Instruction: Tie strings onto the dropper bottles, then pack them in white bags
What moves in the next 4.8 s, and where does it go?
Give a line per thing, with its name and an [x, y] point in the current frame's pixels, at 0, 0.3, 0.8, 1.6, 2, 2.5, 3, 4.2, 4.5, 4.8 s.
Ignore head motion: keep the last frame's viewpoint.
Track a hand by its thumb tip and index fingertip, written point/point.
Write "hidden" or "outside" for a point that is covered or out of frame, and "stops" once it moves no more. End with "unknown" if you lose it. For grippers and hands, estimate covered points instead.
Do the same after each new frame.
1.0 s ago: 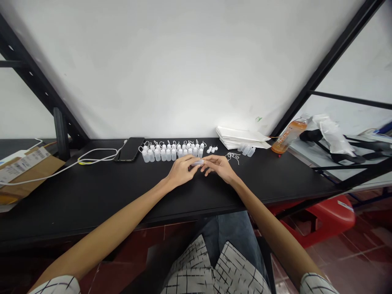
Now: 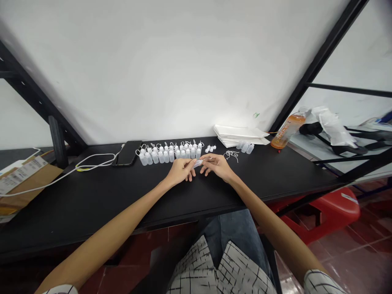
small translucent dropper bottle: [197, 163] [194, 165] [193, 163] [193, 160] [191, 158] [193, 160] [193, 160] [188, 166] stops
white dropper cap: hidden hidden hidden hidden hidden hidden [200, 153] [193, 164] stops
left hand: [198, 160]/[197, 171] [200, 166]/[200, 163] [199, 162]/[201, 159] [197, 161]/[197, 160] [196, 160]/[195, 157] [197, 161]/[197, 161] [197, 160]/[196, 160] [196, 166]/[195, 169] [194, 164]/[195, 165] [193, 165]/[195, 163]
right hand: [201, 163]/[200, 160] [202, 163]/[200, 162] [201, 162]/[201, 164] [198, 169]/[200, 172] [202, 162]/[201, 164] [209, 148]/[207, 148] [203, 148]/[205, 151] [192, 164]/[194, 163] stops

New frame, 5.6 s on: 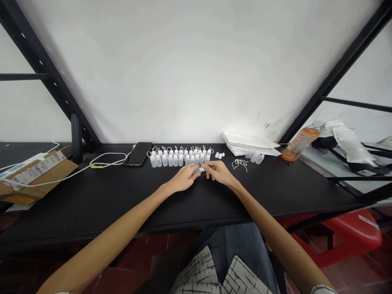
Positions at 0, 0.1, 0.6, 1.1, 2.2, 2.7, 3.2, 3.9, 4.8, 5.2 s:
white dropper cap: [202, 169] [202, 169] [202, 170] [203, 172] [203, 171] [203, 172] [203, 172] [202, 172] [202, 169] [196, 162]
left hand: [201, 173]/[202, 174] [200, 174]/[203, 173] [200, 174]/[202, 174] [200, 175]/[201, 175] [202, 175]/[201, 178] [202, 176]/[201, 177] [203, 175]/[201, 177] [201, 175]/[200, 176] [201, 174]/[199, 176] [201, 167]/[196, 167]

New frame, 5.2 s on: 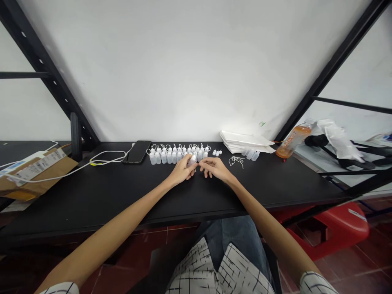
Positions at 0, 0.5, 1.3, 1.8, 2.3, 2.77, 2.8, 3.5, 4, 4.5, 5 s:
short white string: [195, 169] [195, 167] [199, 161] [201, 164] [201, 167] stops
white dropper cap: [194, 158] [192, 156] [194, 158] [196, 162] [197, 164] stops
right hand: [200, 163]/[199, 166] [195, 170]/[197, 171] [201, 163]/[202, 162] stops

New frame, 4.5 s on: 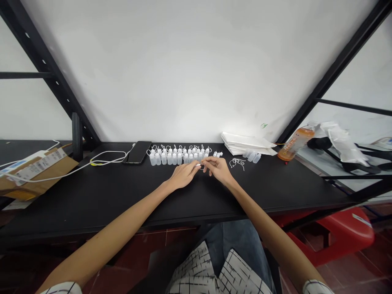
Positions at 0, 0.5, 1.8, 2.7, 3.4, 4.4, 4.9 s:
small translucent dropper bottle: [196, 167] [196, 168] [209, 158] [219, 161] [222, 162] [209, 160] [208, 158]
short white string: [202, 169] [201, 171] [213, 151] hidden hidden hidden hidden
white dropper cap: [198, 166] [198, 167] [211, 154] hidden hidden [211, 156] [210, 155]
right hand: [202, 162]/[201, 163] [200, 164]/[202, 166] [214, 151]/[211, 153] [213, 163]/[216, 162] [219, 159]/[222, 161] [211, 160]/[212, 158] [209, 161]/[212, 162]

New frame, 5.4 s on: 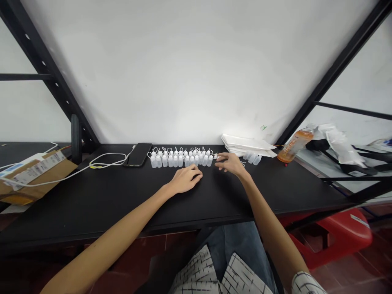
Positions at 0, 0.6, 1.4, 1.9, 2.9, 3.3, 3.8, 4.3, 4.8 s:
small translucent dropper bottle: [209, 162] [209, 162] [209, 162] [209, 162] [217, 162] [220, 163] [211, 160] stops
small translucent dropper bottle: [252, 158] [252, 158] [254, 156] [198, 170] stops
right hand: [215, 163]/[216, 156] [249, 153]/[251, 149] [249, 150]/[246, 148] [209, 160]/[206, 159] [215, 160]/[220, 164] [218, 161]/[220, 165] [211, 161]/[213, 162] [218, 162]/[216, 159] [238, 160]/[236, 160]

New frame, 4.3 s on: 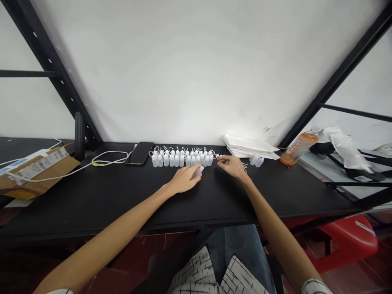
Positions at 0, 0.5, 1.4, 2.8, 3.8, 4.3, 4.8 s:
short white string: hidden [238, 162] [214, 173] [207, 171] [204, 172] [203, 172] [205, 168]
right hand: [220, 163]/[217, 160] [240, 162]/[237, 161] [210, 169]/[210, 171] [207, 171]/[202, 171] [202, 175]/[201, 178] [202, 173]/[202, 179] [204, 170]/[201, 172]

